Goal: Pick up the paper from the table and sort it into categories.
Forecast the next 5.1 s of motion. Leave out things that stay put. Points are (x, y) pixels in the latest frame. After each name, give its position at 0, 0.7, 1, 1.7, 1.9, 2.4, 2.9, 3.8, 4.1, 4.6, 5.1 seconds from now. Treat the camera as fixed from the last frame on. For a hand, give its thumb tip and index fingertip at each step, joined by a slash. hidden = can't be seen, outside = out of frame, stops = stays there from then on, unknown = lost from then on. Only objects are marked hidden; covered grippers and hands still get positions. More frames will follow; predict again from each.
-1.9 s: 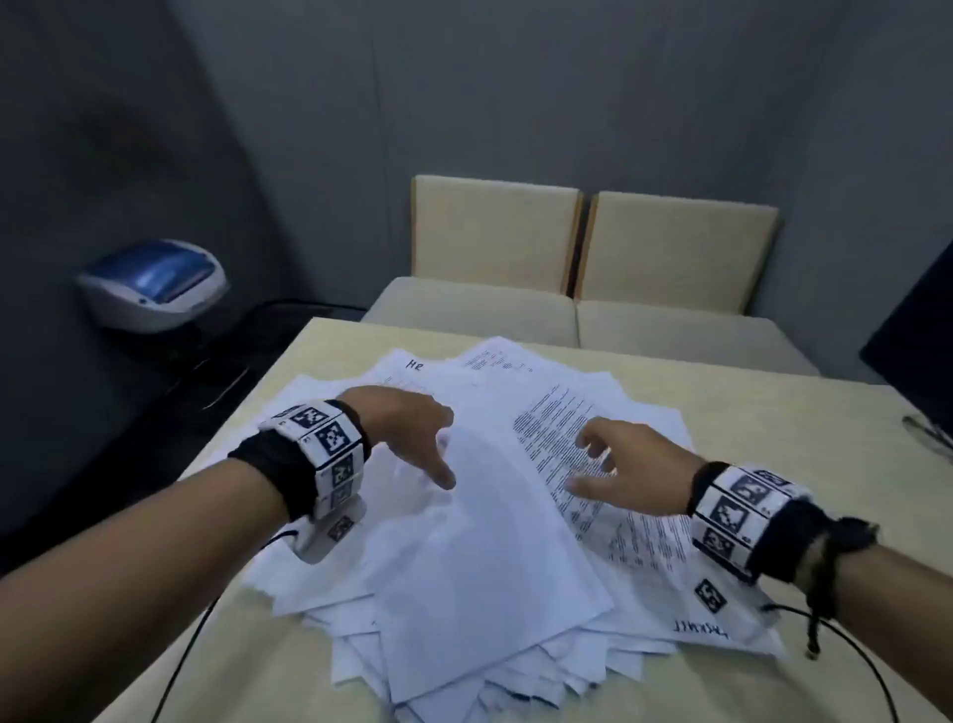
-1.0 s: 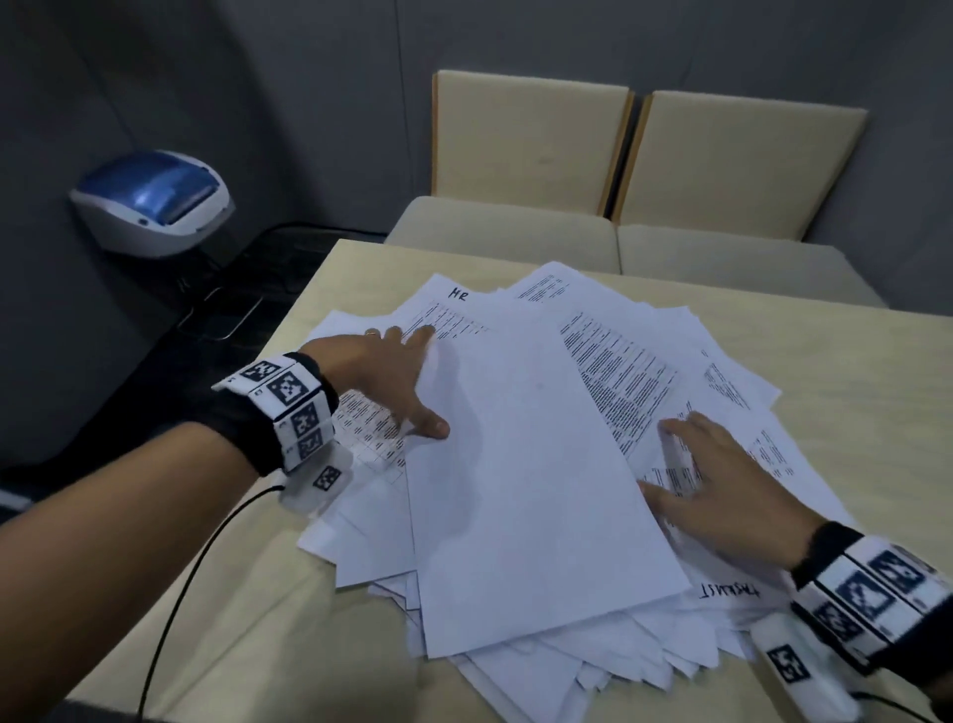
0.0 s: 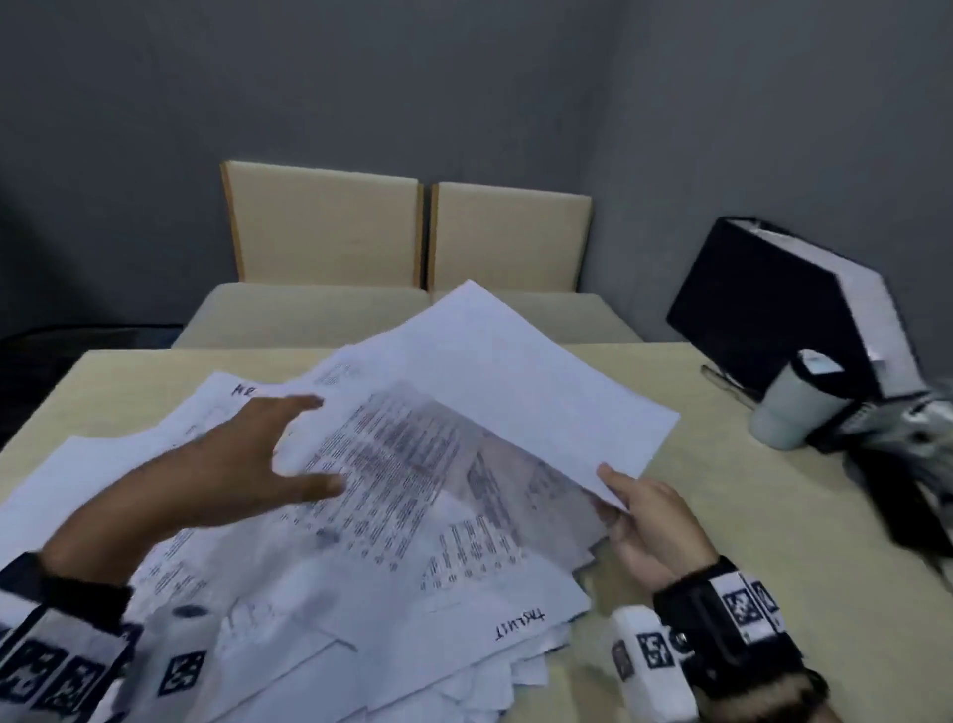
blank white sheet: (521, 380) (641, 413) (614, 416) stops
printed table sheet: (384, 470) (384, 470) (384, 470) (361, 510) (355, 517) (471, 484) (449, 514) hidden hidden hidden hidden
printed sheets marked HR: (201, 447) (201, 447) (201, 447) (201, 447) (201, 447) (189, 507) (224, 517) (451, 523) (504, 456) (476, 475) (469, 504)
left hand: (348, 486)/(331, 399) (326, 586)/(320, 491) (264, 605)/(280, 543) (289, 661)/(297, 570) (291, 609)/(295, 553) (192, 604)/(175, 514) (180, 531)/(121, 494) (395, 508)/(378, 491) (312, 483)/(274, 426) (336, 442)/(317, 453) (396, 498)/(379, 464)
right hand: (601, 466)/(580, 462) (684, 485)/(667, 484) (670, 478)/(693, 526) (435, 511)/(510, 448) (447, 505)/(490, 478) (538, 502)/(502, 513) (518, 538)/(505, 524) (488, 510)/(487, 511) (527, 505)/(522, 509) (535, 500)/(516, 490) (514, 496)/(535, 479)

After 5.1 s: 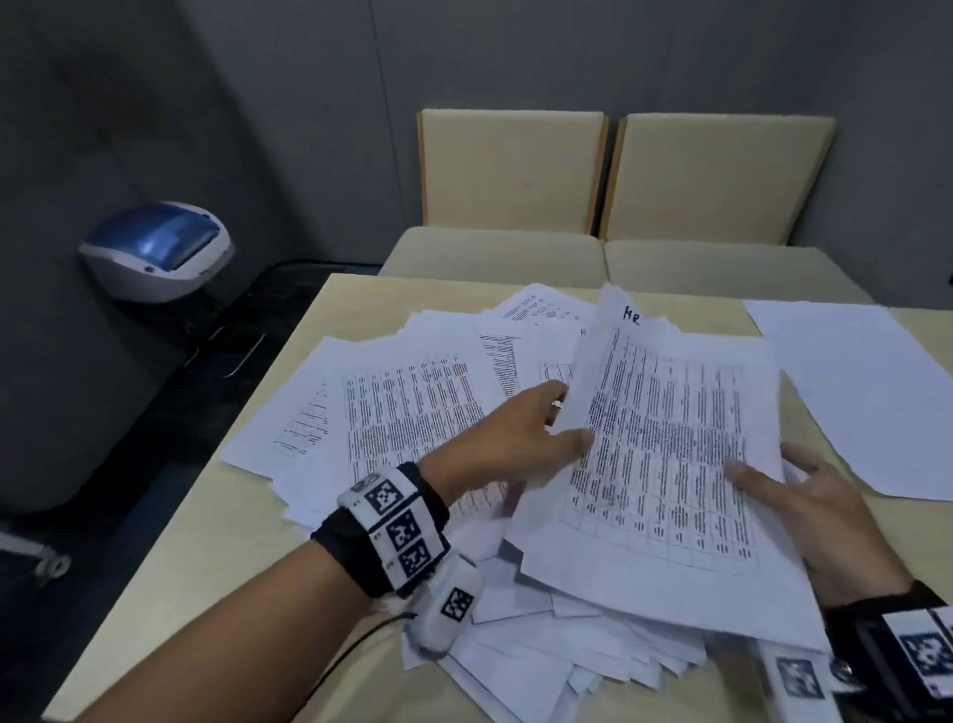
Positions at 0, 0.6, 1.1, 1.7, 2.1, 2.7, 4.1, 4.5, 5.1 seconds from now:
printed sheets marked HR: (663, 455) (634, 466) (641, 465) (715, 450) (667, 463) (655, 459) (619, 316) (757, 280) (663, 286)
left hand: (592, 432)/(571, 398) (469, 451)/(444, 387) (424, 428)/(368, 359) (430, 376)/(429, 385) (638, 406)/(565, 364) (619, 406)/(570, 383) (543, 274)/(557, 268) (445, 417)/(380, 350) (405, 380)/(396, 362)
right hand: (720, 456)/(741, 445) (667, 467)/(684, 430) (675, 473)/(695, 438) (773, 441)/(754, 431) (737, 440)/(709, 427) (718, 488)/(711, 446) (680, 372)/(676, 348) (772, 307)/(749, 324) (667, 323)/(658, 333)

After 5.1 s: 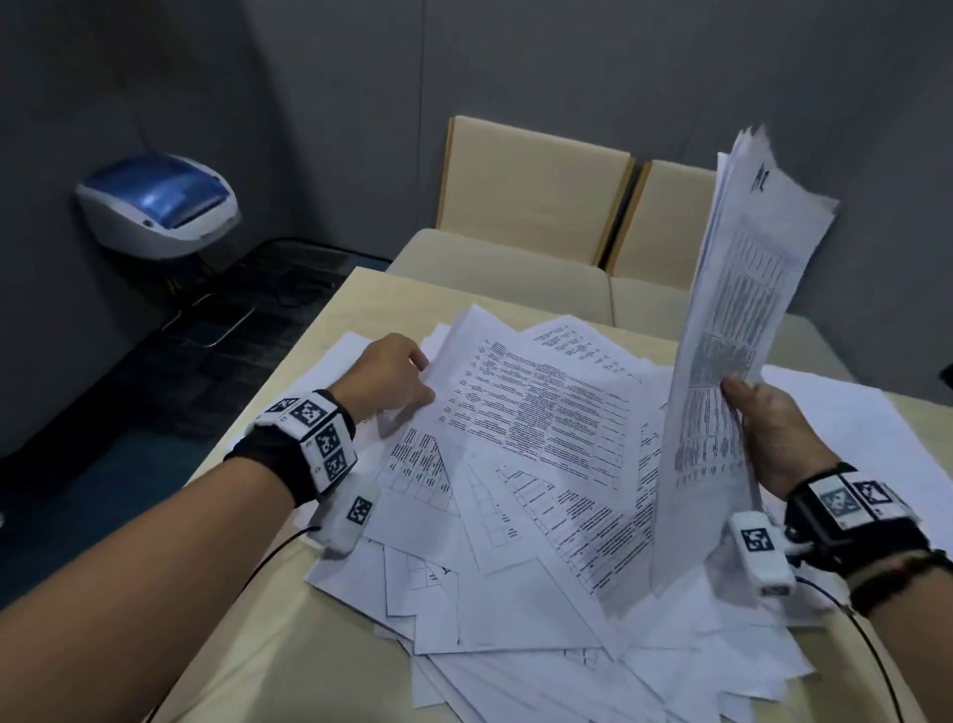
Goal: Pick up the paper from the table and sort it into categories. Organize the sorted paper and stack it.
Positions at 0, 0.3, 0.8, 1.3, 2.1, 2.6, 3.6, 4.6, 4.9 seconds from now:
printed sheets marked HR: (730, 350) (648, 390) (581, 461) (623, 402) (692, 430) (798, 416) (715, 382) (868, 417) (875, 436)
left hand: (430, 393)/(423, 373) (428, 353)/(428, 332) (465, 403)/(452, 360) (490, 379)/(459, 338) (451, 339)/(449, 346) (477, 380)/(483, 374) (605, 437)/(595, 420) (687, 521)/(677, 426) (645, 503)/(635, 411)
right hand: (725, 387)/(696, 389) (687, 376)/(687, 392) (605, 439)/(634, 362) (654, 388)/(657, 400) (739, 452)/(748, 419) (855, 484)/(778, 449) (721, 442)/(712, 426) (950, 522)/(930, 511) (944, 530)/(925, 522)

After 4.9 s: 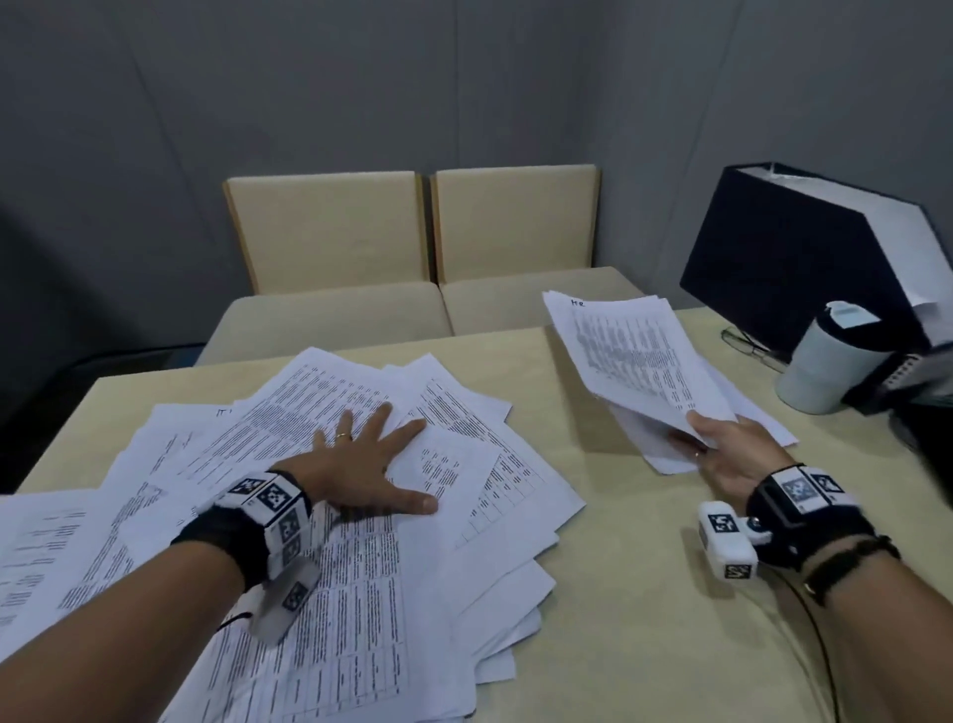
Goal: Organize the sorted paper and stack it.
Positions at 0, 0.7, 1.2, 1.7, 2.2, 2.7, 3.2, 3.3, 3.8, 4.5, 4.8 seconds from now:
printed sheets marked HR: (633, 358) (515, 348) (557, 398) stops
bunch of unlabeled printed table sheets: (328, 589) (328, 589) (328, 589) (328, 589) (245, 618) (264, 624) (441, 499) (436, 507) (418, 500) (417, 528) (409, 535)
left hand: (433, 509)/(419, 420) (472, 397)/(478, 393) (534, 439)/(518, 434) (341, 479)/(315, 445) (166, 658)/(146, 602) (186, 714)/(186, 609) (161, 677)/(146, 591) (170, 677)/(152, 597) (239, 636)/(208, 589) (281, 541)/(236, 512) (323, 585)/(252, 504)
right hand: (685, 418)/(676, 415) (631, 362)/(600, 380) (688, 435)/(678, 427) (497, 456)/(495, 451) (348, 600)/(403, 477) (323, 617)/(405, 518) (512, 512)/(471, 507) (524, 503)/(483, 496) (482, 493)/(449, 482) (469, 553)/(464, 538) (430, 558)/(432, 538)

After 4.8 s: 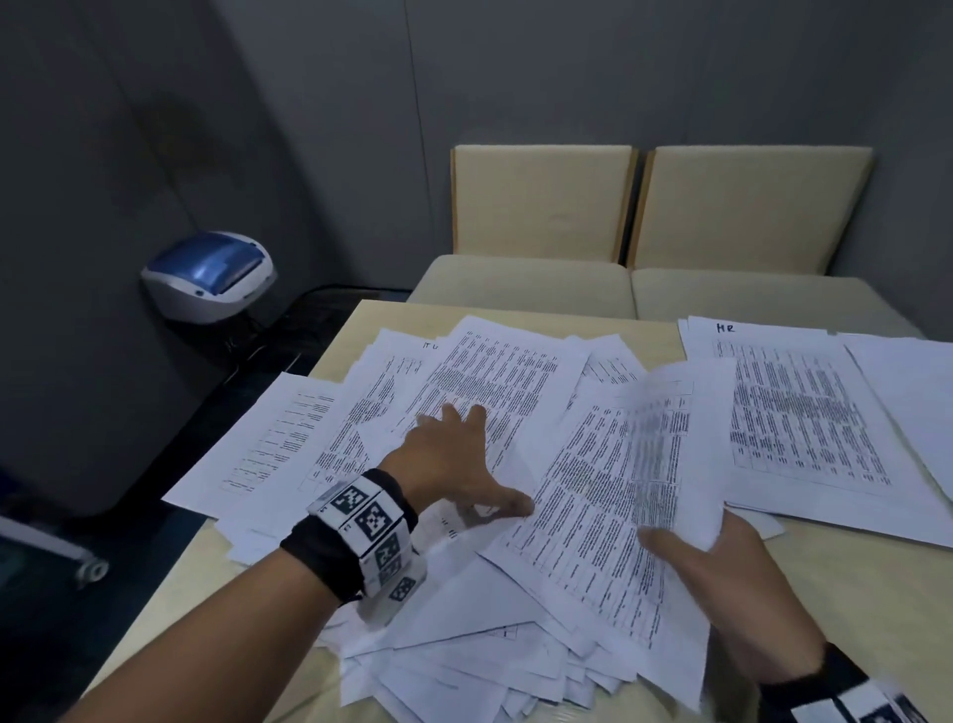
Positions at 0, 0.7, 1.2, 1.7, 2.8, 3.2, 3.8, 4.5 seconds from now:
bunch of unlabeled printed table sheets: (625, 499) (608, 505) (637, 509) (646, 506) (577, 481) (599, 389) (877, 527) outside
left hand: (532, 515)/(473, 428) (505, 465)/(453, 394) (495, 480)/(499, 433) (466, 440)/(440, 420) (522, 505)/(504, 435) (528, 477)/(520, 426) (564, 579)/(558, 488) (543, 562)/(538, 500)
right hand: (639, 529)/(642, 511) (648, 511)/(644, 478) (682, 509)/(690, 494) (706, 514)/(702, 493) (663, 501)/(698, 461) (721, 462)/(727, 405) outside outside

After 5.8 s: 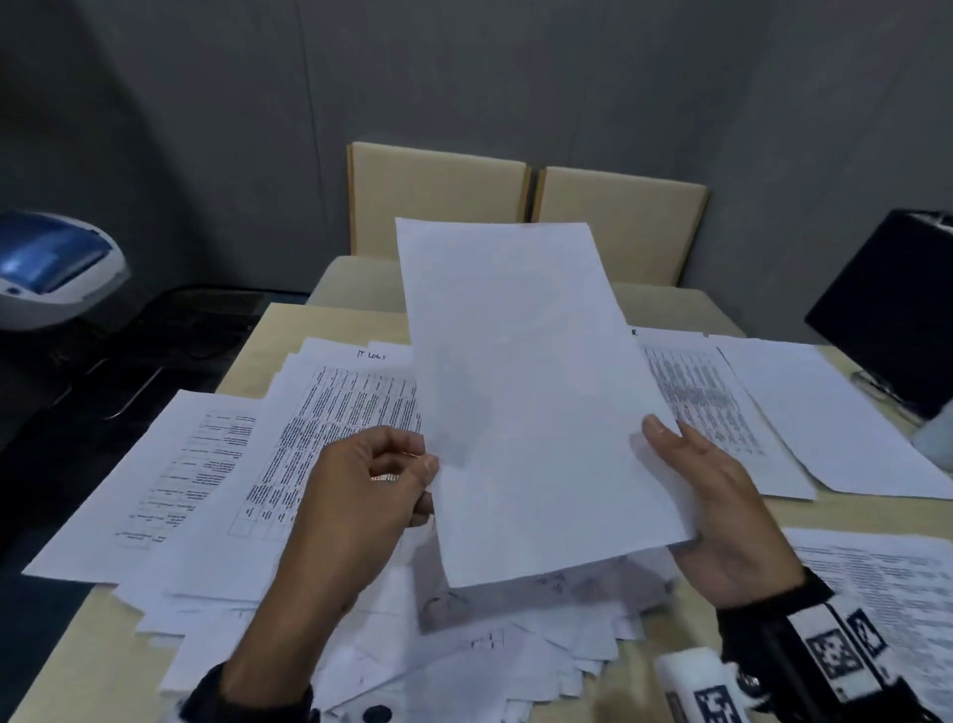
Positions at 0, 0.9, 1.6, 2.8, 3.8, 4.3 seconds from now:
second blank white sheet: (536, 402) (812, 372) (800, 403) hidden hidden hidden
printed sheet marked IT LOGS: (320, 440) (320, 440) (320, 440) (379, 484) (574, 455) (582, 478)
printed table sheet: (573, 433) (573, 433) (573, 433) (510, 464) hidden hidden
printed sheet with handwritten corner label: hidden hidden hidden hidden (323, 482) (376, 485)
left hand: (426, 460)/(424, 453) (561, 500)/(575, 465) (513, 488)/(508, 469) (363, 518)/(319, 453) (506, 444)/(472, 396) (320, 520)/(270, 471)
right hand: (645, 429)/(623, 412) (883, 470)/(879, 454) (849, 438)/(904, 444) (516, 474)/(571, 423) (601, 416)/(602, 432) (593, 427)/(594, 435)

